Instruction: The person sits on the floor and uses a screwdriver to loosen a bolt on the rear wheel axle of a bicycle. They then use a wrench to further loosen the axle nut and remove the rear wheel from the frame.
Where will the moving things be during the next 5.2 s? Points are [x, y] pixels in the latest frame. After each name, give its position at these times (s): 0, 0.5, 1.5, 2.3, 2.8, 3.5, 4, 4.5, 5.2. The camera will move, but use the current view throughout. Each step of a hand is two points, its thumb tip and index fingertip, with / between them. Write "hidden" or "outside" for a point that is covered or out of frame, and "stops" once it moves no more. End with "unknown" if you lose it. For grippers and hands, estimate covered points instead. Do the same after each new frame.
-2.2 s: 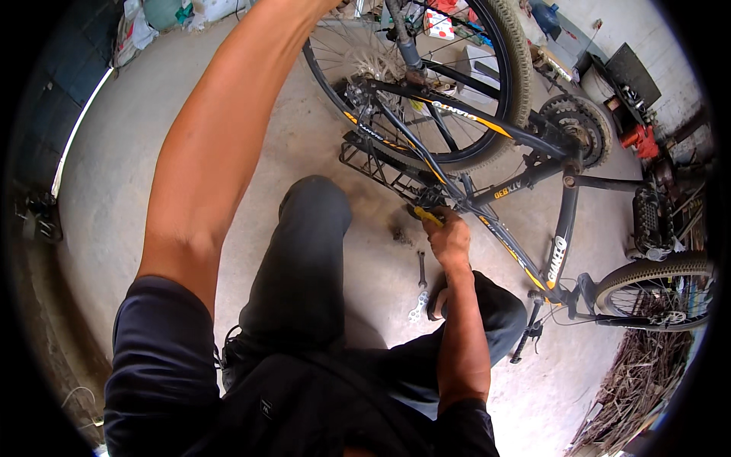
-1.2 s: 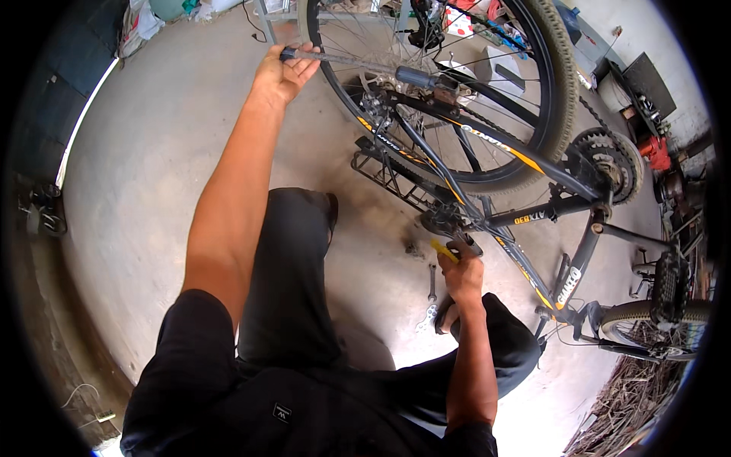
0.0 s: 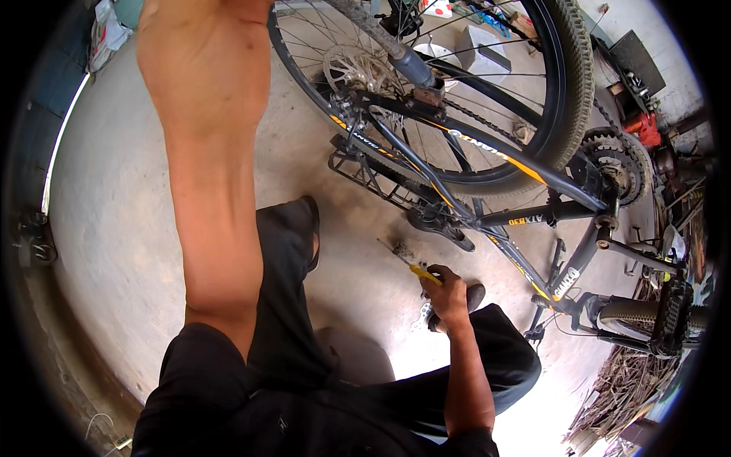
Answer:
yellow-handled screwdriver: [415, 268] [403, 287] [391, 294] [380, 295] [379, 295] [376, 291] [375, 291] [377, 292] [382, 301]
bicycle kickstand: [371, 29] [376, 27] [357, 34] [339, 63] [341, 64] [340, 59] [331, 50] [333, 50] hidden
right hand: [423, 276]/[429, 267] [406, 292]/[413, 285] [391, 303]/[397, 296] [385, 305]/[391, 299] [383, 305]/[389, 301] [381, 305]/[386, 301] [381, 304]/[385, 302] [383, 306]/[387, 304] [387, 317]/[391, 316]

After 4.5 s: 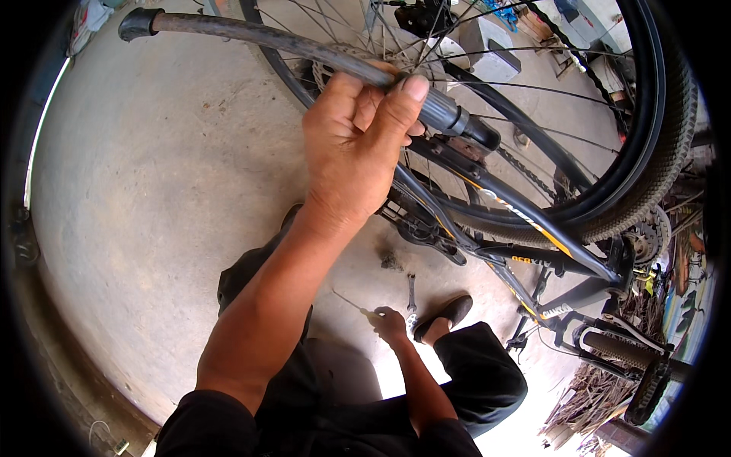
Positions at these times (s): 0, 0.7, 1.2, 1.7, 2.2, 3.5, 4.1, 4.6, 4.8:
yellow-handled screwdriver: [364, 311] [368, 316] [349, 332] stops
small open-end wrench: [411, 291] [411, 291] [411, 291] [410, 289] [399, 291] [446, 251] [480, 232] [474, 212] [473, 208]
bicycle kickstand: [331, 57] hidden hidden hidden hidden [376, 58] [366, 66] [352, 66] [353, 66]
left hand: [424, 83]/[407, 80] [390, 61]/[387, 77] [424, 68]/[424, 76] unknown
right hand: [368, 318]/[373, 314] [372, 326]/[375, 325] [381, 316]/[387, 312] [409, 296]/[413, 297] [394, 294]/[397, 288] [435, 262]/[430, 270] [471, 234]/[456, 259] [466, 218]/[445, 227] [465, 214]/[448, 222]

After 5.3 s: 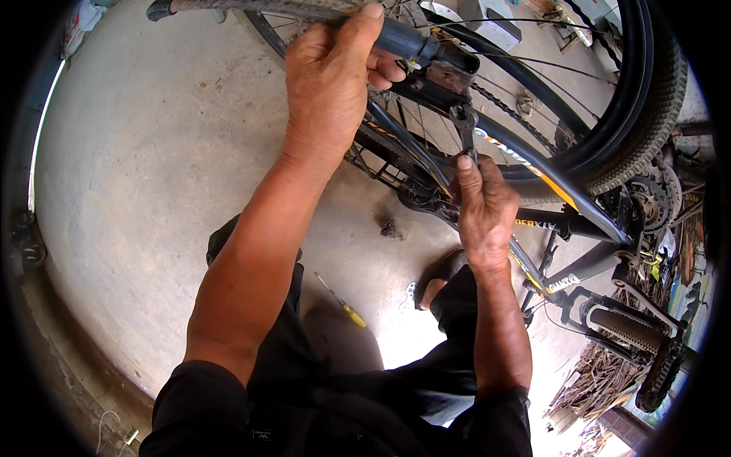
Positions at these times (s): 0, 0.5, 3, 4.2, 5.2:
yellow-handled screwdriver: [345, 305] [345, 305] [348, 269] [395, 246] [385, 253]
small open-end wrench: [467, 149] [447, 143] [384, 269] stops
bicycle kickstand: [329, 15] [326, 15] hidden [359, 21] [366, 25]
left hand: [366, 12]/[379, 34] [367, 11]/[375, 35] outside/[396, 12] [372, 14]/[388, 40] [369, 12]/[385, 39]
right hand: [460, 157]/[452, 170] [434, 146]/[417, 156] [345, 273]/[352, 276] [370, 270]/[379, 254] [374, 278]/[352, 251]

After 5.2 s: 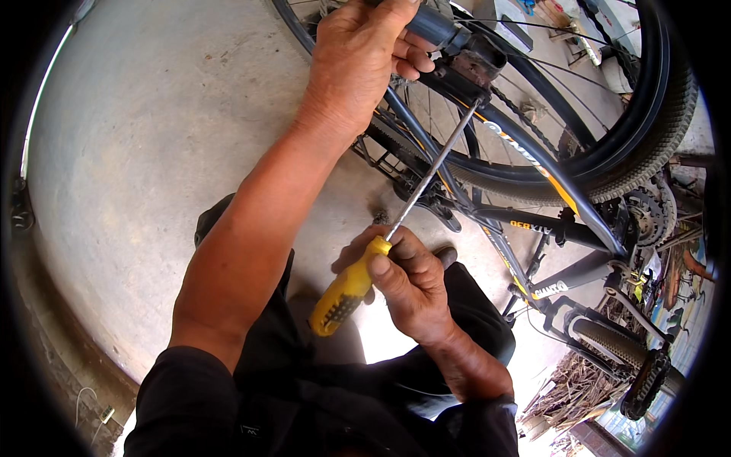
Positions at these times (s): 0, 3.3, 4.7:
yellow-handled screwdriver: [388, 236] [354, 262] [354, 262]
flat multi-hole spanner: hidden [385, 261] [522, 122]
bicycle kickstand: [394, 9] hidden [433, 23]
left hand: outside/[411, 26] outside/[417, 12] outside/[430, 28]
right hand: [377, 261]/[353, 233] [375, 267]/[377, 271] [548, 141]/[561, 128]

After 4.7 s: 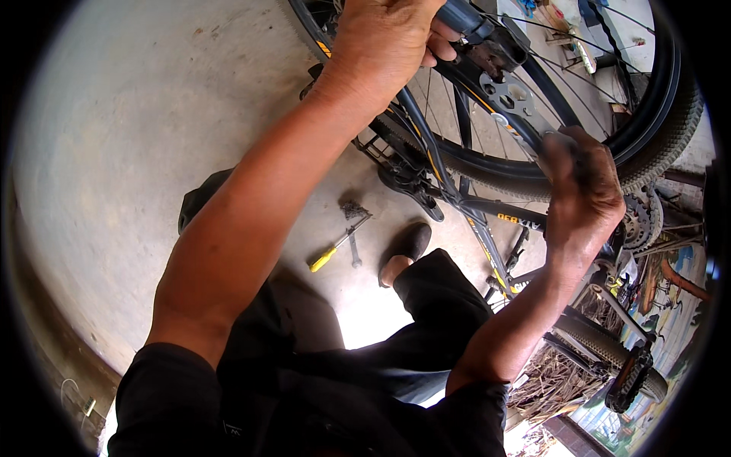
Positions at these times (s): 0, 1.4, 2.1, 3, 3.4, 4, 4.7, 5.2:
flat multi-hole spanner: [525, 119] [540, 110] [534, 120] [535, 108] [529, 124] [531, 108] [523, 119] [530, 105]
bicycle kickstand: [451, 11] [453, 12] [454, 12] [449, 10] [445, 9] outside outside outside
right hand: [549, 139]/[562, 129] [563, 121]/[583, 113] [551, 138]/[572, 135] [563, 127]/[578, 106] [550, 140]/[566, 129] [550, 123]/[572, 111] [548, 146]/[565, 134] [560, 122]/[579, 105]

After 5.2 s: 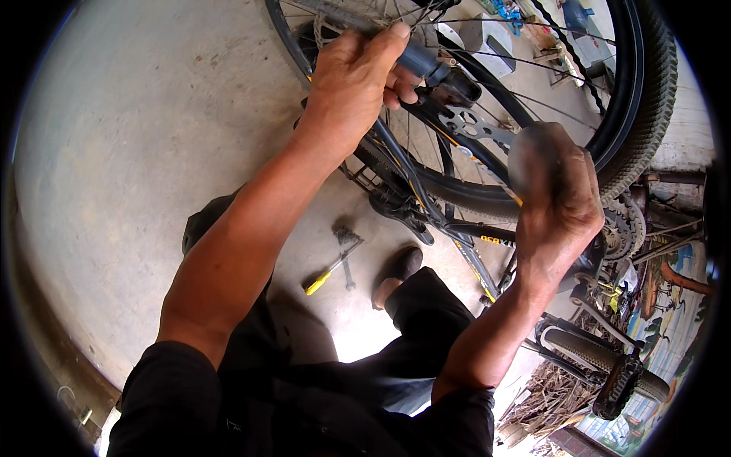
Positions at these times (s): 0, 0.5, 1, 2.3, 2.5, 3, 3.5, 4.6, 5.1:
flat multi-hole spanner: [493, 134] [495, 145] [493, 133] [502, 136] [502, 137] [496, 149] [510, 160] [500, 126] [499, 134]
bicycle kickstand: [360, 25] [358, 23] [364, 25] [391, 37] [390, 38] [407, 46] [410, 48] [357, 24] [357, 24]
left hand: [405, 30]/[403, 57] [410, 26]/[405, 56] [400, 30]/[398, 56] [399, 24]/[405, 61] [399, 24]/[405, 58] [398, 24]/[403, 55] [396, 22]/[404, 54] [435, 131]/[417, 111] [440, 120]/[429, 115]
right hand: [524, 147]/[542, 128] [519, 169]/[533, 160] [526, 147]/[546, 136] [526, 148]/[545, 136] [525, 151]/[544, 141] [512, 168]/[528, 169] [531, 181]/[545, 178] [520, 131]/[542, 109] [525, 145]/[543, 130]

